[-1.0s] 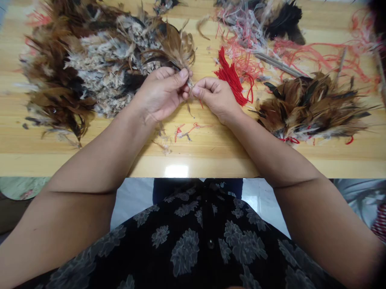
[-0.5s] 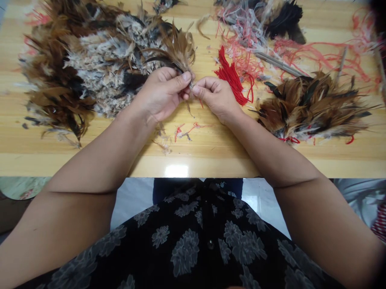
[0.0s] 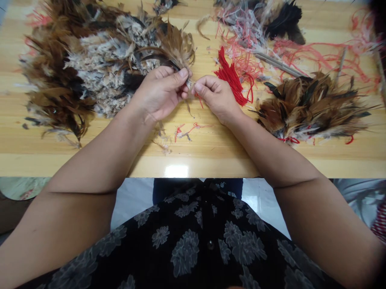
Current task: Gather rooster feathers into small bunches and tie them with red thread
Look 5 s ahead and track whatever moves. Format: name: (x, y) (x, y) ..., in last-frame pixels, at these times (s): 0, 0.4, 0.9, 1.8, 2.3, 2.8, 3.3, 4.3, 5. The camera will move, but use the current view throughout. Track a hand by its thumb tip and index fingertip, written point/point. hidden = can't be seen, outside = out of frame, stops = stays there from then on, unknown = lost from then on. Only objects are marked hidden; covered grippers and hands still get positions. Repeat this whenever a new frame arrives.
small bunch of brown rooster feathers: (177, 54) (171, 47) (179, 56) (186, 61) (172, 52) (178, 57) (176, 54) (175, 54) (179, 56)
left hand: (195, 68)/(182, 77) (191, 60)/(178, 73) (200, 71)/(185, 82) unknown
right hand: (179, 76)/(192, 94) (189, 67)/(201, 86) (195, 65)/(197, 88) (184, 80)/(189, 94) (178, 85)/(188, 95) unknown

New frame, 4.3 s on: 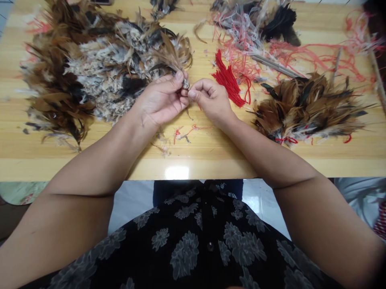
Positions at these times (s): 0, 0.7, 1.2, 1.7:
small bunch of brown rooster feathers: (173, 58) (176, 60) (183, 68) (187, 68)
left hand: (191, 65)/(175, 75) (195, 68)/(176, 79) (199, 69)/(182, 79) (205, 86)/(188, 84)
right hand: (176, 86)/(189, 95) (170, 80)/(189, 94) (172, 94)/(188, 101) (171, 85)/(194, 99)

